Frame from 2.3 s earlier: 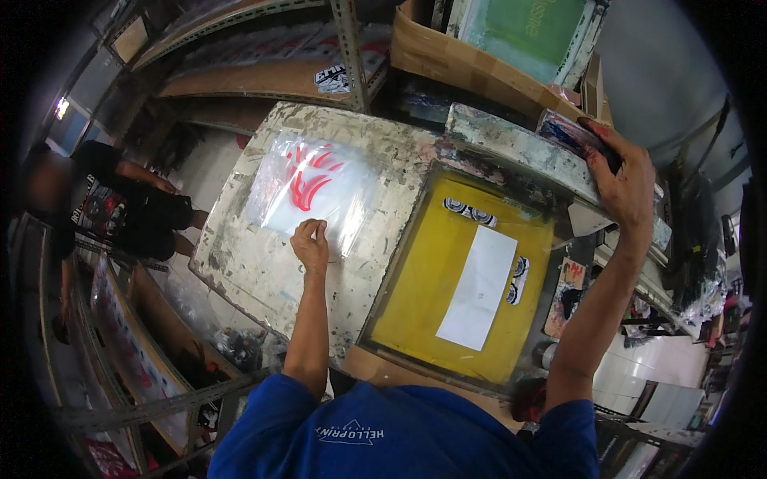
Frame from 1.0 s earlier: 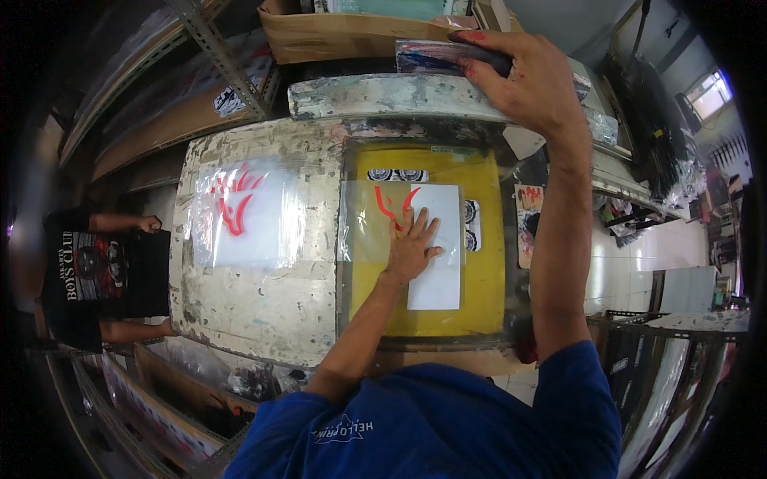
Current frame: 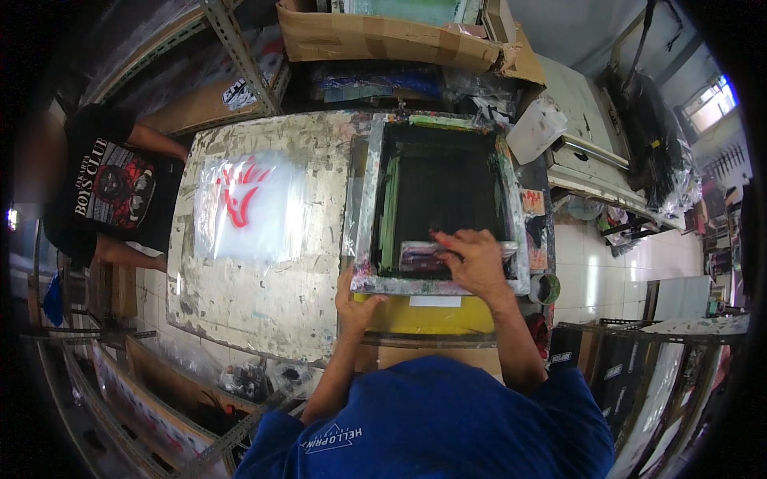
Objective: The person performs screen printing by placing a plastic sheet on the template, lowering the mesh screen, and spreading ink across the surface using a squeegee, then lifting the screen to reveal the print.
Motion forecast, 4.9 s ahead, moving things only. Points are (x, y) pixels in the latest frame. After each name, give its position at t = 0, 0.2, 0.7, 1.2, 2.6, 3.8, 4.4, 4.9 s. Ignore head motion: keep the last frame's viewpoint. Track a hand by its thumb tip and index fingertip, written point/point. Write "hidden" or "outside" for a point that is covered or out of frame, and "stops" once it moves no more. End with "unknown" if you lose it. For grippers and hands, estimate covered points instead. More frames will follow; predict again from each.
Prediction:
ink-stained squeegee: (453, 256) (441, 265) (443, 154) (441, 150) (460, 71) (462, 72) (459, 69) (454, 69)
mesh printing screen frame: (441, 204) (436, 206) (435, 206) (436, 206) (445, 108) (446, 106) (444, 105) (438, 107)
clear plastic sheet with red design: hidden hidden hidden hidden hidden (249, 212) (382, 240) (404, 221)
left hand: (388, 294)/(355, 263) (385, 300)/(358, 275) (383, 304)/(360, 280) (380, 303)/(355, 281) (285, 258)/(286, 258) (269, 236)/(268, 237) (417, 262)/(416, 235) (437, 252)/(442, 225)
right hand: (442, 261)/(438, 234) (437, 277)/(424, 246) (442, 163)/(431, 137) (448, 156)/(444, 131) (478, 82)/(476, 54) (482, 81)/(480, 52) (475, 78)/(476, 53) (473, 79)/(476, 52)

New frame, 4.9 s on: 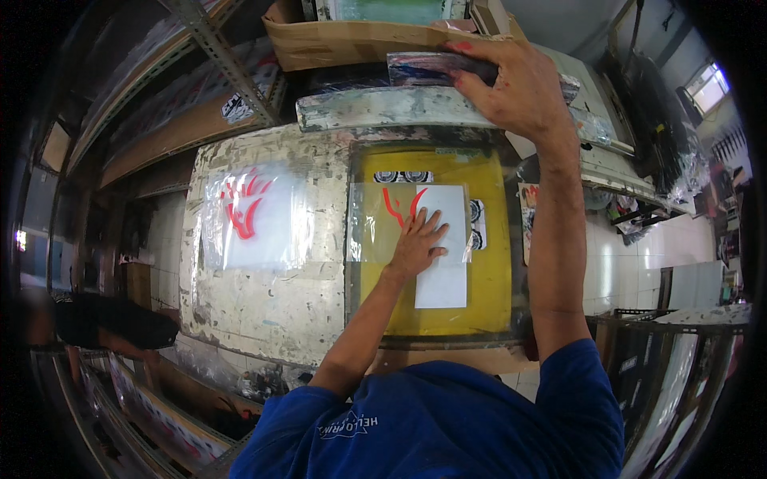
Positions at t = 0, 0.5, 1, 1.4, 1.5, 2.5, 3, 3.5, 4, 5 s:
ink-stained squeegee: (439, 69) (440, 74) (443, 182) (451, 266) (446, 265) (439, 138) (443, 190) (433, 83) (442, 77) (446, 75)
mesh printing screen frame: (425, 110) (426, 115) (446, 179) (440, 206) (438, 207) (438, 206) (448, 186) (426, 126) (429, 121) (432, 117)
clear plastic sheet with red design: (407, 223) (408, 224) (406, 254) (406, 254) (406, 254) (406, 254) (406, 254) (413, 225) (357, 227) (111, 346)
left hand: (443, 252)/(446, 225) (445, 249)/(446, 221) (398, 252)/(351, 209) (392, 299)/(364, 274) (391, 300)/(365, 280) (389, 305)/(363, 284) (357, 236)/(328, 215) (357, 252)/(352, 249) (303, 260)/(303, 259) (317, 248)/(315, 242)
right hand: (459, 78)/(460, 49) (460, 81)/(459, 49) (456, 194)/(453, 158) (441, 269)/(429, 242) (443, 273)/(429, 244) (458, 149)/(451, 125) (463, 205)/(453, 165) (464, 89)/(457, 58) (468, 84)/(459, 51) (470, 85)/(464, 50)

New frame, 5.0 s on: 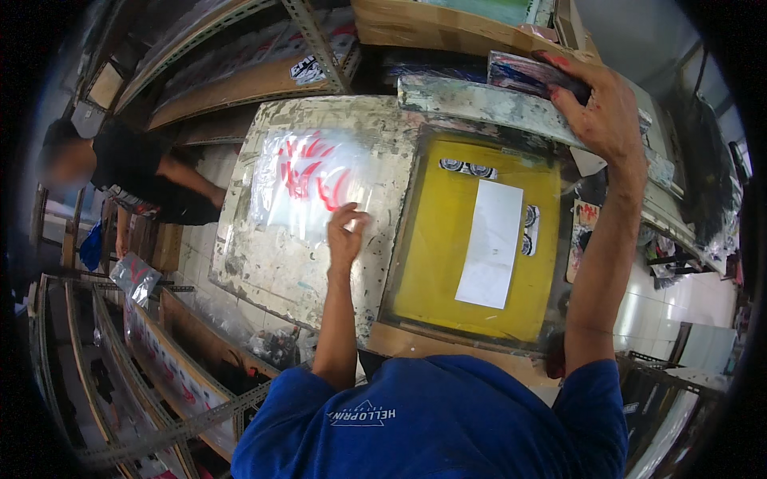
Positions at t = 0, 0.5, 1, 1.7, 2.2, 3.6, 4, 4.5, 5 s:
ink-stained squeegee: (535, 77) (528, 77) (527, 78) (508, 200) (491, 254) (517, 174) (525, 77) (528, 70) (532, 72)
mesh printing screen frame: (515, 114) (517, 115) (511, 116) (509, 187) (495, 204) (520, 174) (518, 117) (515, 106) (515, 107)
clear plastic sheet with red design: (336, 201) (456, 218) (463, 216) hidden hidden (478, 232) (465, 214) (414, 185) (310, 215)
left hand: (368, 222)/(367, 215) (478, 259)/(484, 234) (490, 255)/(493, 228) (448, 251)/(413, 203) (429, 290)/(409, 263) (419, 207)/(389, 178) (417, 240)/(408, 237) (343, 217)/(346, 217) (313, 226)/(299, 223)
right hand: (557, 91)/(554, 58) (549, 88)/(548, 59) (549, 91)/(547, 57) (518, 214)/(518, 180) (484, 266)/(477, 233) (532, 199)/(530, 150) (549, 92)/(544, 60) (549, 82)/(543, 49) (558, 85)/(550, 52)

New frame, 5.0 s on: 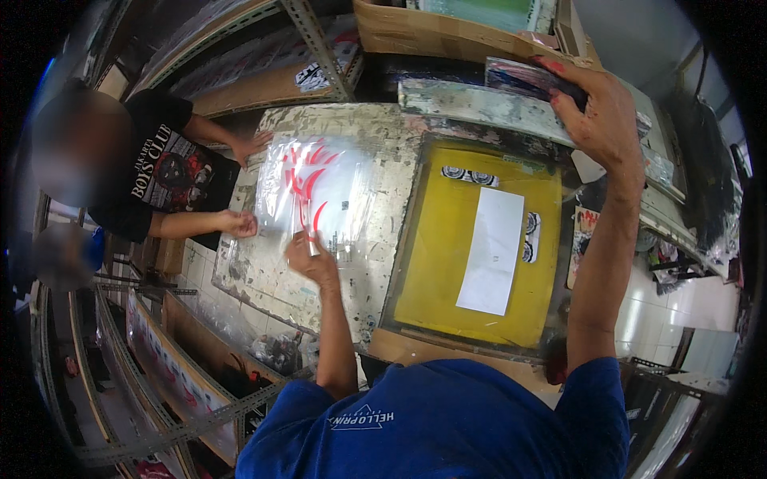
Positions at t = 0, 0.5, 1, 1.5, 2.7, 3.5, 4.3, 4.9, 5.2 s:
ink-stained squeegee: (532, 81) (534, 80) (537, 78) (535, 76) (528, 77) (529, 106) (498, 241) (515, 139) (512, 200)
mesh printing screen frame: (515, 116) (513, 113) (511, 109) (511, 107) (513, 112) (520, 142) (495, 213) stops
clear plastic sheet with red design: (314, 222) (297, 252) (297, 252) (297, 252) (297, 252) hidden hidden hidden hidden
clear plastic sheet with red design: hidden hidden (314, 189) (317, 191) (469, 221) (471, 232) stops
left hand: (317, 231)/(303, 228) (356, 214)/(349, 205) (348, 212)/(337, 201) (345, 208)/(335, 201) (490, 258)/(491, 228) (493, 236)/(478, 196) (428, 296)/(410, 272) stops
right hand: (557, 94)/(549, 61) (559, 93)/(555, 63) (561, 90)/(561, 65) (561, 91)/(561, 65) (557, 91)/(549, 58) (550, 120)/(548, 89) (495, 252)/(486, 220) (512, 146)/(500, 129) (507, 204)/(495, 186)

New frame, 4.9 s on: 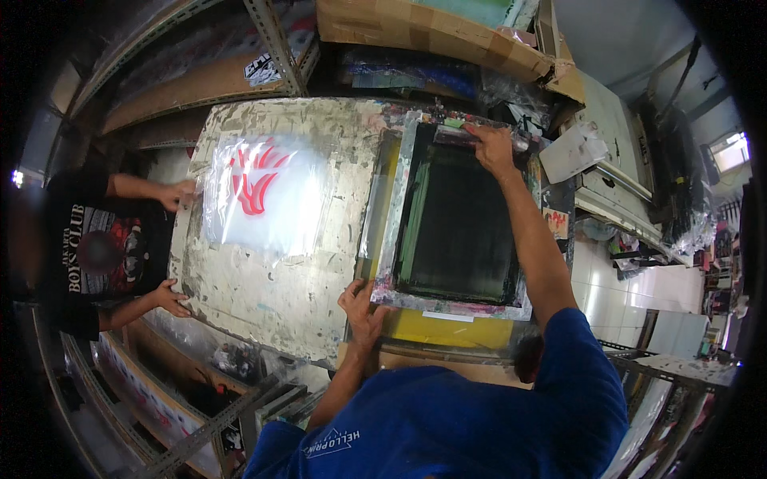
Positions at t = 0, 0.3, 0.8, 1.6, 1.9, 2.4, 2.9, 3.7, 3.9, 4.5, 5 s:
ink-stained squeegee: (479, 137) (478, 203) (496, 194) (513, 96) (517, 101) (515, 96) (514, 95) (509, 97) (502, 133) (460, 277) (474, 159)
mesh printing screen frame: (459, 217) (460, 215) (493, 196) (498, 137) (498, 142) (494, 134) (494, 134) (494, 137) (491, 173) (463, 216) (456, 215)
clear plastic sheet with red design: (444, 251) (444, 251) (444, 251) (407, 235) (290, 261) (165, 400) hidden hidden hidden hidden hidden
clear plastic sheet with red design: hidden hidden hidden hidden hidden (266, 207) (400, 244) (435, 231) (455, 254) stops
left hand: (392, 306)/(374, 281) (392, 302)/(371, 278) (383, 235)/(351, 211) (332, 256)/(334, 252) (244, 287)/(242, 287) (299, 230)/(296, 229) (427, 269)/(419, 240) (450, 257)/(449, 227) (452, 243)/(427, 201) (398, 301)/(374, 274) (388, 306)/(372, 282)
right hand: (476, 144)/(464, 125) (472, 206)/(460, 188) (493, 222)/(511, 175) (517, 117)/(531, 78) (522, 121)/(531, 81) (521, 116)/(536, 77) (519, 114)/(532, 77) (514, 115)/(528, 78) (512, 153)/(521, 111) (452, 287)/(444, 255) (470, 167)/(462, 138)

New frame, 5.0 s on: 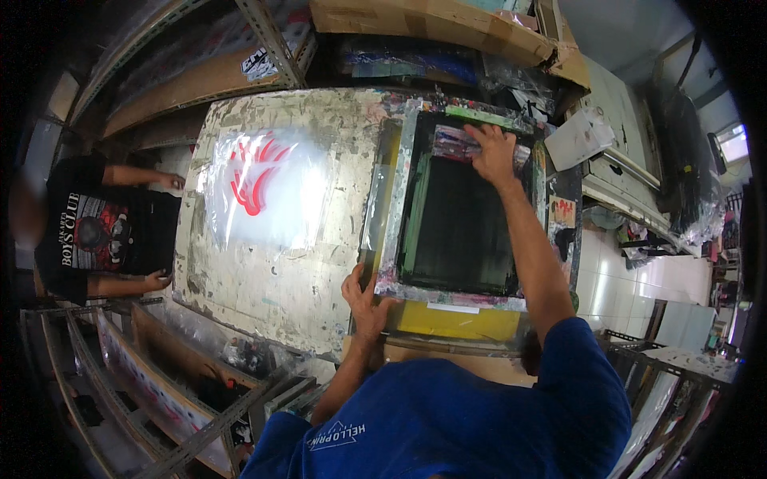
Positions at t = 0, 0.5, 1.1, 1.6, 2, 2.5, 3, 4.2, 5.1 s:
ink-stained squeegee: (479, 147) (475, 125) (514, 172) (533, 82) (525, 73) (534, 73) (536, 73) (526, 74) (472, 270)
mesh printing screen frame: (461, 205) (466, 206) (507, 188) (511, 128) (499, 113) (504, 111) (506, 108) (498, 114) (471, 207)
clear plastic sheet with red design: (457, 248) (457, 248) (457, 248) (439, 218) (385, 205) (204, 275) (204, 275) hidden hidden
clear plastic sheet with red design: hidden hidden hidden hidden hidden (268, 197) (298, 215) (432, 216) hidden
left hand: (394, 298)/(377, 274) (395, 299)/(375, 275) (388, 216)/(347, 179) (379, 237)/(375, 237) (314, 237)/(317, 234) (272, 236)/(261, 228) (331, 224)/(327, 217) (454, 244)/(452, 214) (403, 293)/(375, 262)
right hand: (475, 155)/(466, 126) (488, 139)/(490, 116) (531, 195)/(534, 146) (568, 101)/(560, 62) (555, 89)/(550, 56) (560, 91)/(554, 55) (560, 89)/(559, 55) (554, 90)/(554, 56) (459, 272)/(454, 246)

